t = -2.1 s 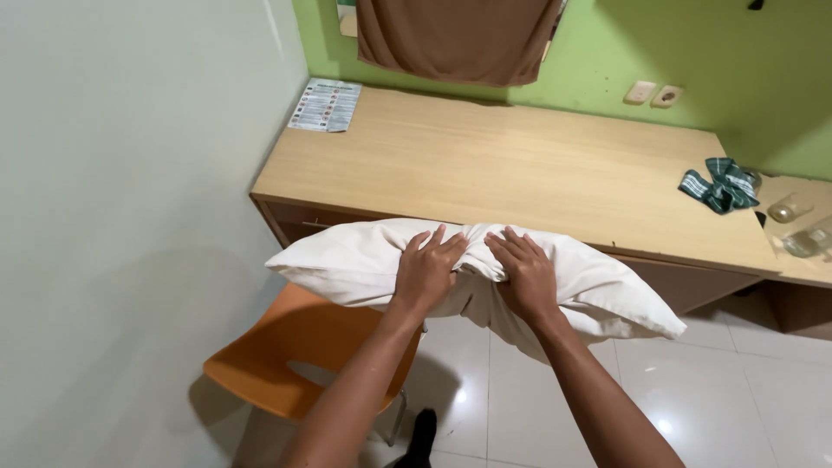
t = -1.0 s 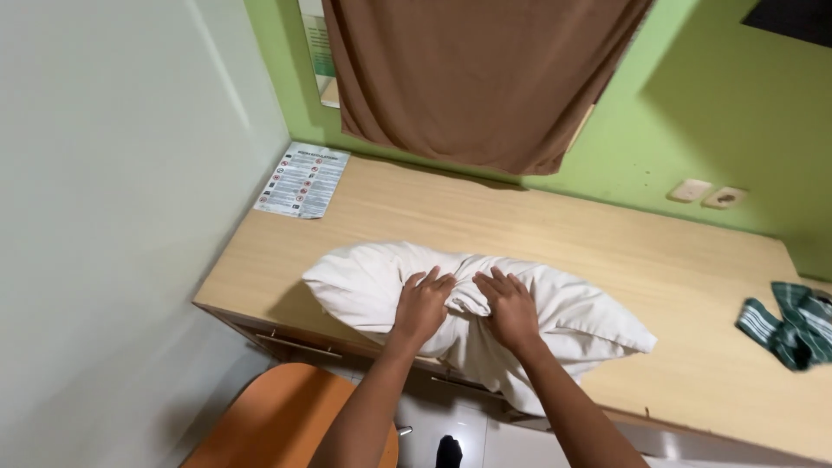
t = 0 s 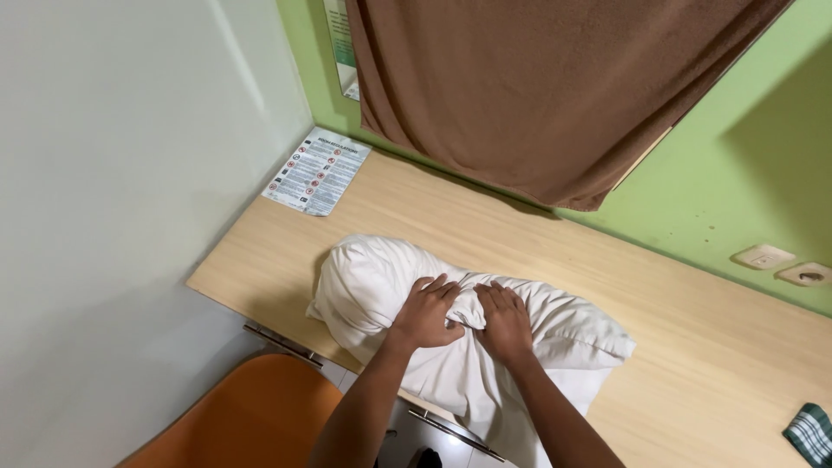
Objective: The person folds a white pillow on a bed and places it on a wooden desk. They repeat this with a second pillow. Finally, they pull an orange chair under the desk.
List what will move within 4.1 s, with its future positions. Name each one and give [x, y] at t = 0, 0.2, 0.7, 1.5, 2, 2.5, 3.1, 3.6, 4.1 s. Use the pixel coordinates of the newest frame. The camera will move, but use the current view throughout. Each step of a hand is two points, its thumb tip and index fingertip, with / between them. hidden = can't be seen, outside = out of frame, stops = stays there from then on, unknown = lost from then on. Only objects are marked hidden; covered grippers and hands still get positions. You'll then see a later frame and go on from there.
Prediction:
white pillow in a loose pillowcase: [468, 335] [469, 330] [469, 279] [475, 270] stops
left hand: [456, 325]/[455, 288] [460, 307]/[464, 271] [453, 286]/[447, 253] [445, 266]/[436, 235] [452, 245]/[441, 219] [456, 247]/[444, 220] [405, 276]/[404, 248] [389, 309]/[384, 277] [365, 326]/[359, 290]
right hand: [480, 324]/[477, 287] [474, 307]/[486, 272] [482, 293]/[502, 265] [455, 269]/[477, 242] [459, 247]/[478, 221] [463, 247]/[482, 221] [482, 292]/[495, 265] [484, 314]/[498, 288] [468, 322]/[485, 294]

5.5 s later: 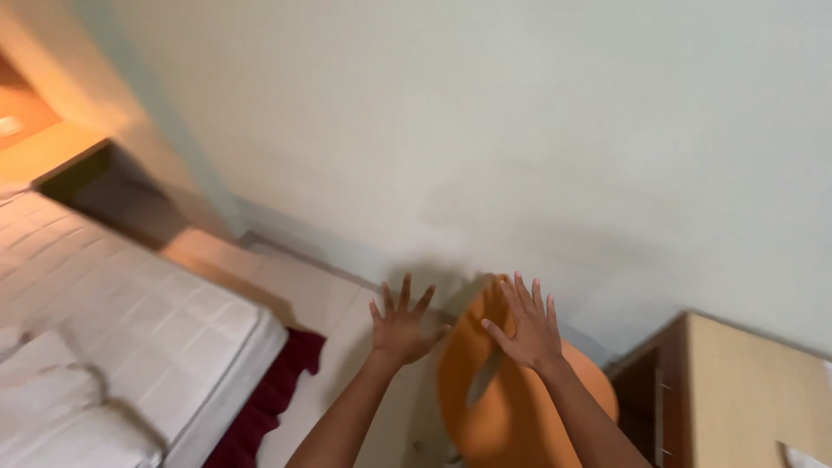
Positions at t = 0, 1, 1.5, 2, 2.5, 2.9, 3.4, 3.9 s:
left hand: [447, 333]/[430, 286] [73, 466]/[15, 460] outside outside outside outside outside unknown
right hand: [483, 325]/[503, 281] [179, 363]/[161, 319] [43, 430]/[7, 395] outside outside outside outside outside

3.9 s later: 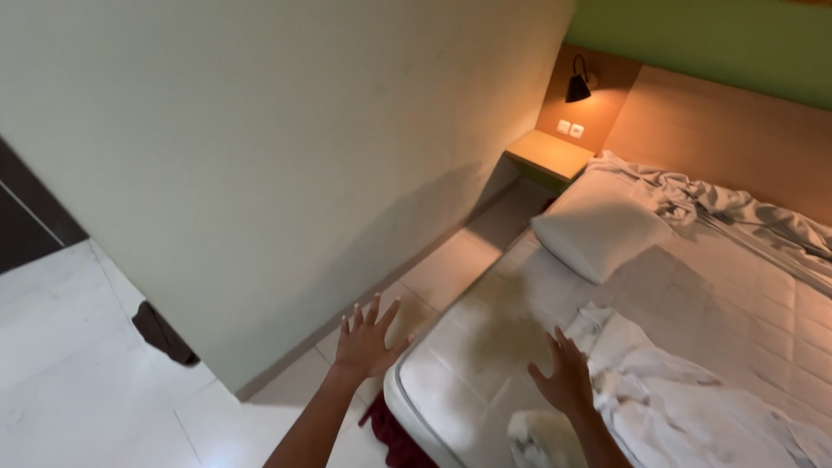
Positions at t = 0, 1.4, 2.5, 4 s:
left hand: [412, 339]/[396, 299] [396, 200]/[403, 177] [484, 160]/[492, 148] [586, 147]/[599, 144]
right hand: [529, 363]/[547, 330] [476, 251]/[501, 237] [534, 211]/[558, 204] [601, 204]/[623, 208]

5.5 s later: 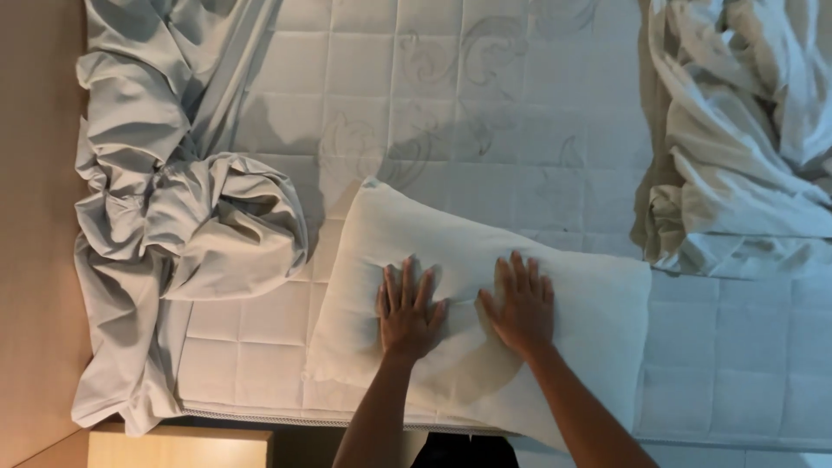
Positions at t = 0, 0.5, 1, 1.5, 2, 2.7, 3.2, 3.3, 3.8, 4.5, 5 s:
smooth white pillow: [478, 319] [478, 319] [483, 317] [480, 316] [519, 225] [510, 290] [516, 315] [514, 316] [504, 300] [504, 296] [511, 298]
left hand: [444, 303]/[428, 267] [453, 301]/[439, 266] [469, 276]/[472, 237] [467, 256]/[464, 247] [503, 273]/[505, 257] [390, 303]/[369, 271] [387, 332]/[368, 298] [383, 336]/[367, 303] [386, 326]/[369, 295] [589, 323]/[596, 288] [445, 318]/[415, 278]
right hand: [483, 295]/[504, 261] [473, 282]/[497, 234] [479, 282]/[492, 246] [489, 266]/[490, 250] [547, 270]/[537, 246] [498, 359]/[493, 335] [415, 377]/[408, 348] [398, 373]/[395, 326] [570, 313]/[596, 254] [586, 304]/[609, 253] [587, 305]/[613, 254]

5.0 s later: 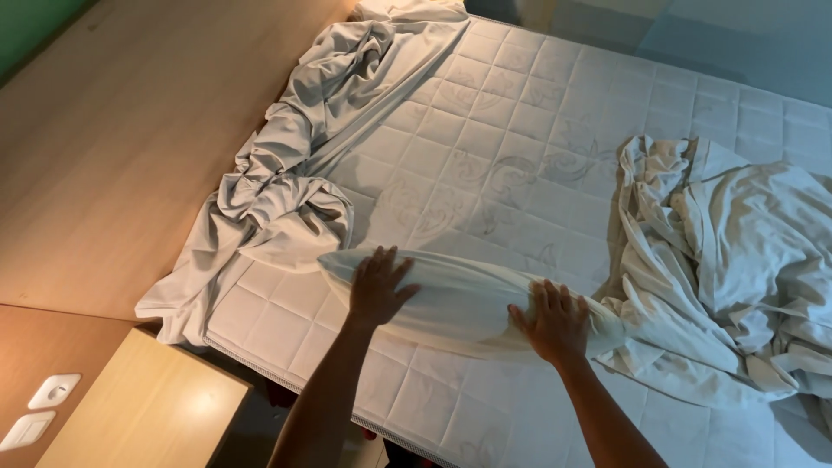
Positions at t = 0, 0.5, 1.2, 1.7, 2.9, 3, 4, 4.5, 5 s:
smooth white pillow: [468, 304] [467, 300] [473, 305] [464, 306] [468, 305] [466, 305] [467, 302] [467, 273] [474, 241]
left hand: [419, 287]/[410, 257] [445, 289]/[435, 249] [441, 298]/[428, 266] [440, 293]/[430, 270] [413, 277]/[404, 258] [411, 277]/[403, 258] [419, 300]/[415, 264] [430, 255]/[428, 224] [445, 251]/[442, 219]
right hand: [512, 307]/[536, 280] [469, 301]/[489, 266] [456, 291]/[470, 271] [461, 291]/[474, 272] [445, 298]/[456, 271] [419, 304]/[424, 274] [481, 321]/[504, 273] [494, 276]/[512, 246] [498, 254]/[514, 228]

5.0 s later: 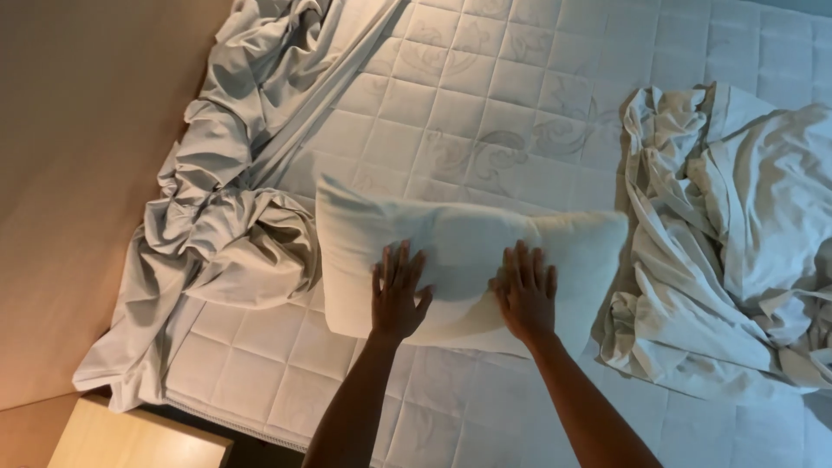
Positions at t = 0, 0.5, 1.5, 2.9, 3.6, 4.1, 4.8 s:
smooth white pillow: [464, 272] [462, 233] [458, 252] [446, 389] [442, 386] [440, 403] [438, 380]
left hand: [430, 287]/[421, 251] [445, 304]/[433, 234] [449, 279]/[442, 274] [370, 374]/[362, 338] [387, 397]/[364, 337] [428, 428]/[413, 360] [379, 380]/[367, 337]
right hand: [495, 283]/[512, 248] [475, 300]/[495, 233] [497, 288]/[497, 271] [361, 379]/[363, 344] [510, 363]/[528, 334] [454, 438]/[447, 360] [508, 400]/[517, 337]

